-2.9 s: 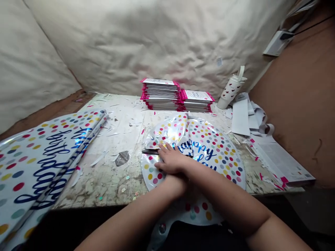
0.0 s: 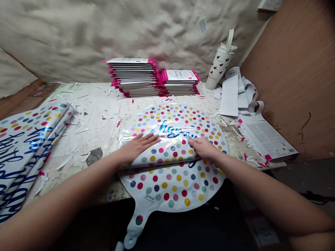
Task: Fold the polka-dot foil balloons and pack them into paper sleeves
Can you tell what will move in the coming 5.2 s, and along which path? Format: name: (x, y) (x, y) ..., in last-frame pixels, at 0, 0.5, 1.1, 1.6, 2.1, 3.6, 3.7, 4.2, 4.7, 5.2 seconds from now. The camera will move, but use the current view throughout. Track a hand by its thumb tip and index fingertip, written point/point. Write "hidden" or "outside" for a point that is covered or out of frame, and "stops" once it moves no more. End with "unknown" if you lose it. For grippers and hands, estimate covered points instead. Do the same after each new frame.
polka-dot foil birthday balloon: (162, 150) (156, 148) (164, 159) (173, 183) (167, 145) (158, 156) (160, 158) (196, 130) (194, 129) (204, 143)
white and pink paper sleeve: (268, 139) (268, 139) (268, 139) (268, 139) (268, 139) (193, 147) (193, 145) (195, 150) (188, 164) (178, 183)
left hand: (151, 149)/(160, 140) (166, 174)/(167, 154) (161, 168)/(164, 151) (161, 185)/(175, 174) (163, 146)/(158, 151) (148, 159)/(152, 146) (151, 161)/(156, 149) (204, 168)/(203, 160) unknown
right hand: (189, 140)/(190, 148) (183, 133)/(186, 141) (181, 179)/(171, 174) (186, 178)/(173, 175) (180, 137)/(178, 136) (186, 175)/(187, 150) (186, 175)/(190, 143) (200, 134)/(201, 131) (200, 132)/(201, 130) (209, 148)/(208, 148)

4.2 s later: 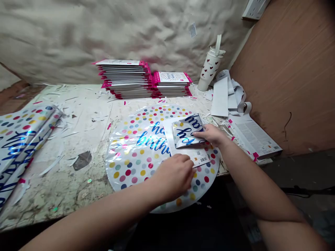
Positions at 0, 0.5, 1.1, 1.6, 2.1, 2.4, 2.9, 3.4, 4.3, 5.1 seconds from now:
polka-dot foil birthday balloon: (187, 131) (186, 130) (195, 144) (187, 141) (173, 136) hidden hidden hidden hidden hidden
white and pink paper sleeve: (186, 150) (179, 164) (169, 184) (170, 172) (176, 135) (174, 135) (185, 181) (186, 181) (163, 164) (166, 148)
right hand: (191, 134)/(192, 132) (192, 133)/(193, 131) (200, 148)/(199, 148) (184, 140)/(182, 143) (188, 146)/(185, 133) (184, 150)/(188, 131) (177, 151)/(172, 153) (177, 153)/(172, 153) (182, 162)/(171, 158) (176, 179)/(169, 168)

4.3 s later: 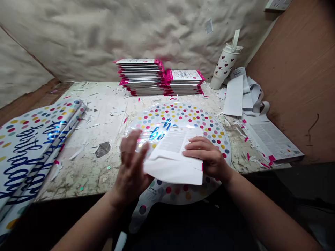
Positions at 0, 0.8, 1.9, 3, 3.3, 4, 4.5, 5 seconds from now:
polka-dot foil birthday balloon: (173, 129) (173, 129) (173, 129) (173, 129) (173, 129) (178, 146) (179, 142) (176, 144)
white and pink paper sleeve: (175, 157) (177, 143) (185, 144) (135, 60) stops
left hand: (159, 163)/(157, 146) (165, 158)/(170, 155) (176, 162)/(176, 168) (138, 62)/(142, 61) (169, 121)/(171, 124) (179, 173)/(172, 175) (136, 166)/(148, 151) (132, 153)/(141, 148)
right hand: (194, 157)/(183, 152) (185, 173)/(179, 163) (182, 162)/(174, 160) (212, 144)/(206, 138) (204, 180)/(190, 177) (201, 205)/(186, 168) (206, 184)/(188, 172) (224, 147)/(216, 146)

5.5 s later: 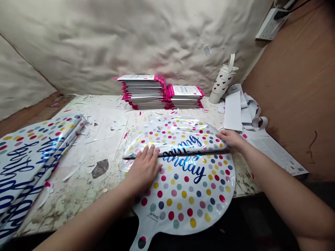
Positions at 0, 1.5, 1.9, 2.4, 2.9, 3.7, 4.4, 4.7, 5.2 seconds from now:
polka-dot foil birthday balloon: (175, 138) (157, 140) (155, 141) (156, 133) (167, 176) (170, 177) (175, 180) (174, 182) (167, 172)
left hand: (160, 164)/(159, 150) (180, 198)/(183, 185) (124, 163)/(131, 159) (147, 183)/(145, 161) (120, 146)/(127, 151) (138, 136)/(137, 125) (195, 168)/(196, 151) unknown
right hand: (216, 135)/(220, 141) (140, 170)/(142, 154) (142, 173)/(137, 155) (168, 134)/(164, 133) (191, 194)/(178, 186) (194, 195)/(182, 187) (206, 193)/(198, 190) (205, 194)/(197, 192) (197, 165)/(202, 175)

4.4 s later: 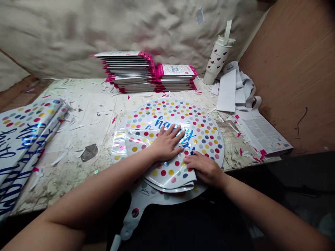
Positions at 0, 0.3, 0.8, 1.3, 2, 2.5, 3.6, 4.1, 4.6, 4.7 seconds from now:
polka-dot foil birthday balloon: (162, 159) (160, 161) (154, 153) (148, 149) (167, 156) (173, 166) (163, 138) (163, 146) (193, 176) (191, 164)
white and pink paper sleeve: (264, 133) (264, 133) (264, 133) (264, 133) (264, 133) (264, 133) (264, 133) (247, 125) (187, 130) (187, 130)
right hand: (193, 169)/(186, 167) (192, 170)/(184, 169) (185, 145)/(190, 154) (173, 138)/(176, 140) (189, 167)/(190, 148) (184, 172)/(178, 168) (236, 137)/(242, 120) (247, 150)/(240, 135) (193, 187)/(180, 147) (198, 159)/(189, 153)

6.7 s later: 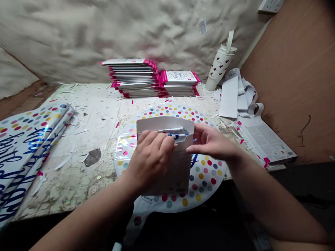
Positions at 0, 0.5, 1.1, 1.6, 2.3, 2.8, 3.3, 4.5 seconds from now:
polka-dot foil birthday balloon: (174, 134) (173, 142) hidden hidden hidden hidden hidden hidden
white and pink paper sleeve: (167, 157) (176, 137) (185, 174) (187, 180) (174, 150) (160, 156) (161, 152) (156, 149)
left hand: (171, 149)/(172, 148) (172, 158)/(156, 123) (167, 163)/(166, 168) (171, 170)/(170, 181) (167, 172)/(167, 164) (158, 193)/(166, 186) (143, 177)/(150, 172) (147, 168)/(144, 166)
right hand: (189, 143)/(182, 126) (186, 152)/(189, 134) (185, 140)/(183, 143) (176, 159)/(171, 160) (194, 179)/(186, 158) (180, 184)/(173, 181) (179, 177)/(168, 172) (186, 188)/(190, 185)

